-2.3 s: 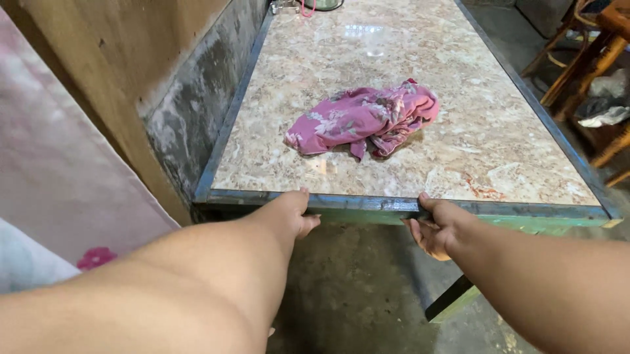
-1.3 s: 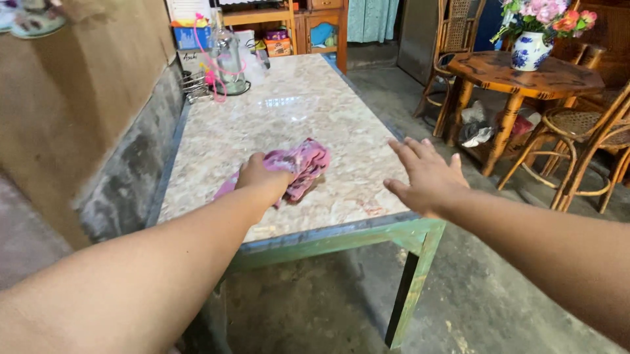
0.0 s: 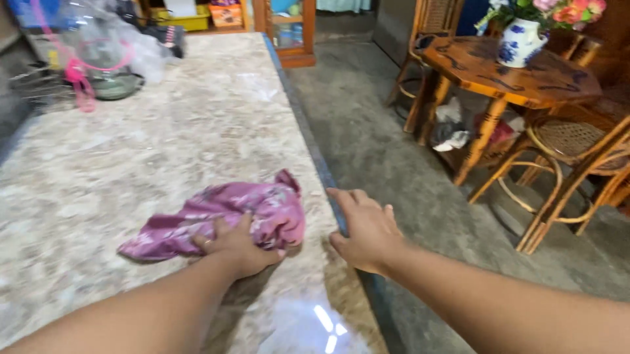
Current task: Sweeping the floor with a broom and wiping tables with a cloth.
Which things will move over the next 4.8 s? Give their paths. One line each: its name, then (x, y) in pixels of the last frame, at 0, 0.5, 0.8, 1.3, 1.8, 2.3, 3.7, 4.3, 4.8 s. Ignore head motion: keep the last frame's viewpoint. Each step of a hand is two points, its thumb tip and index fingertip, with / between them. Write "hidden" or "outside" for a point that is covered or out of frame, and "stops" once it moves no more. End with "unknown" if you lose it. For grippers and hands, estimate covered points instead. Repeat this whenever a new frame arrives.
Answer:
pink floral cloth: (226, 216) (273, 173) (282, 154) (267, 101) (248, 71) (242, 54) (197, 55) (213, 72) (213, 72)
left hand: (285, 255)/(247, 214) (328, 164)/(293, 160) (332, 149)/(298, 146) (307, 104)/(285, 102) (280, 75)/(257, 72) (266, 60)/(247, 61) (203, 44)/(190, 38) (185, 70)/(168, 69) (186, 73)/(178, 75)
right hand: (335, 237)/(333, 189) (372, 164)/(363, 129) (362, 129)/(350, 98) (337, 89)/(325, 72) (309, 57)/(299, 44) (283, 31)/(273, 20) (206, 24)/(192, 20) (167, 49)/(149, 44) (118, 66)/(94, 66)

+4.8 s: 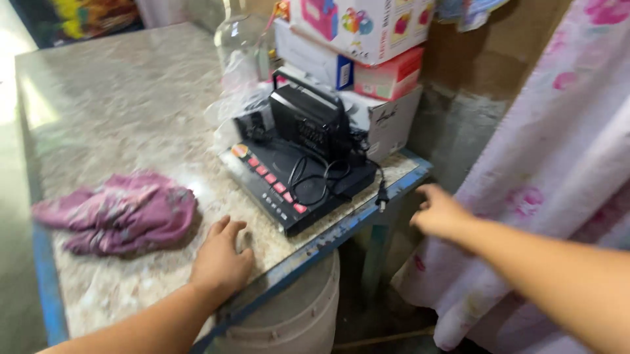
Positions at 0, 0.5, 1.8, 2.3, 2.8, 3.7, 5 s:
marble-top table with blue frame: (138, 128) (138, 128) (187, 104) (197, 103) (197, 103) (196, 150) (202, 135)
left hand: (247, 252)/(243, 225) (264, 254)/(244, 234) (178, 236)/(184, 247) (190, 233)/(195, 241) (201, 230)/(222, 256) (192, 204)/(202, 206) (276, 253)/(240, 207)
right hand: (416, 225)/(419, 192) (369, 203)/(385, 210) (309, 181)/(305, 190) (313, 186)/(312, 200) (299, 193)/(299, 208) (340, 162)/(314, 181) (314, 221)/(311, 183)

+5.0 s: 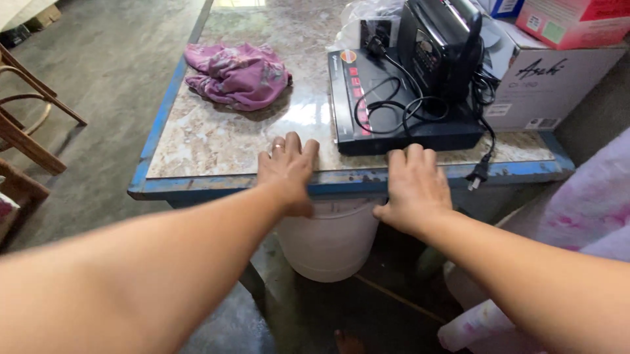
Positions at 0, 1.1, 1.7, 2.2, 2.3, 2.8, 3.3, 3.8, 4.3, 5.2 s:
marble-top table with blue frame: (305, 59) (319, 78) (309, 61) (306, 48) (308, 42) (301, 51) (301, 51) (301, 51) (327, 71) (328, 51)
left hand: (316, 217)/(306, 153) (300, 213)/(302, 133) (296, 205)/(299, 131) (293, 188)/(297, 129) (289, 189)/(296, 131) (204, 189)/(174, 166) (166, 186)/(128, 194) (380, 217)/(321, 139) (380, 229)/(349, 141) (369, 216)/(344, 153)
right hand: (376, 208)/(397, 164) (342, 190)/(315, 163) (329, 169)/(313, 142) (334, 164)/(321, 143) (331, 165)/(316, 143) (407, 197)/(405, 184) (481, 176)/(493, 184) (472, 195)/(497, 159) (480, 211)/(516, 152) (489, 192)/(496, 160)

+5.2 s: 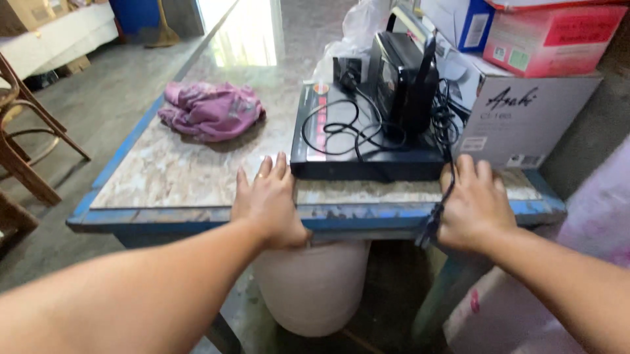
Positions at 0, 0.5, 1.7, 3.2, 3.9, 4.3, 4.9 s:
left hand: (305, 238)/(285, 167) (305, 230)/(289, 160) (297, 221)/(289, 170) (118, 207)/(82, 173) (144, 166)/(127, 180) (146, 150)/(129, 164) (150, 148)/(138, 151)
right hand: (447, 220)/(453, 183) (450, 216)/(453, 175) (439, 219)/(434, 181) (218, 143)/(183, 116) (168, 134)/(139, 126) (145, 139)/(141, 138) (160, 129)/(153, 124)

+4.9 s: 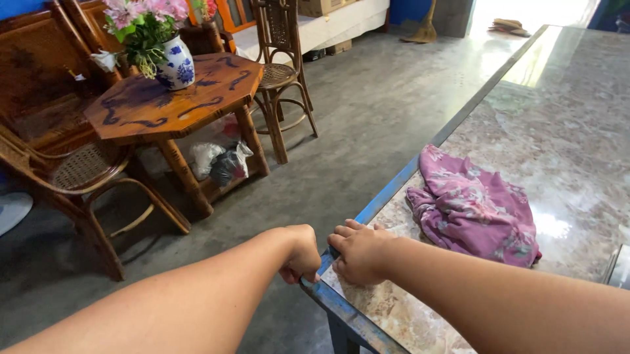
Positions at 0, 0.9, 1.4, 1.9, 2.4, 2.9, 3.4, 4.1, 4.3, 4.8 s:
pink floral cloth: (474, 207) (555, 311) outside outside outside outside stops
left hand: (315, 281)/(302, 279) (314, 329)/(304, 322) (263, 347)/(271, 337) (306, 332)/(312, 302) (308, 286)/(318, 280) (346, 213)/(372, 201) (421, 105)/(433, 90) (507, 55)/(517, 48) (537, 51)/(550, 47) (624, 56)/outside
right hand: (338, 268)/(334, 243) (499, 276)/(529, 259) outside/(274, 331) outside/(386, 337) (392, 335)/(434, 314) (473, 317)/(539, 304) (448, 135)/(494, 112) (530, 77)/(570, 60) (559, 78)/(603, 65) (629, 100)/outside

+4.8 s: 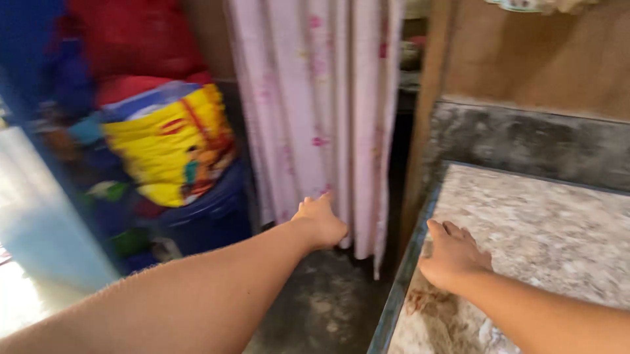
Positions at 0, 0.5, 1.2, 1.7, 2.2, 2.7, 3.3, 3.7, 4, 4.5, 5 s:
marble-top table with blue frame: (541, 246) (541, 246) (541, 246) (541, 246) (541, 246) outside outside outside stops
left hand: (340, 230)/(329, 195) (391, 191)/(412, 174) (448, 192)/(478, 183) (448, 183)/(468, 187) (447, 175)/(450, 172) (466, 210)/(468, 219) (467, 204)/(465, 212) (491, 220)/(502, 219) (474, 211)/(536, 195) (492, 342)/outside outside
right hand: (425, 261)/(434, 221) (447, 256)/(487, 237) (480, 252)/(535, 260) (457, 244)/(482, 266) (455, 311)/(433, 329) (454, 334)/(446, 334) (460, 333)/(453, 329) (460, 263)/(473, 292) (449, 281)/(515, 310) outside outside

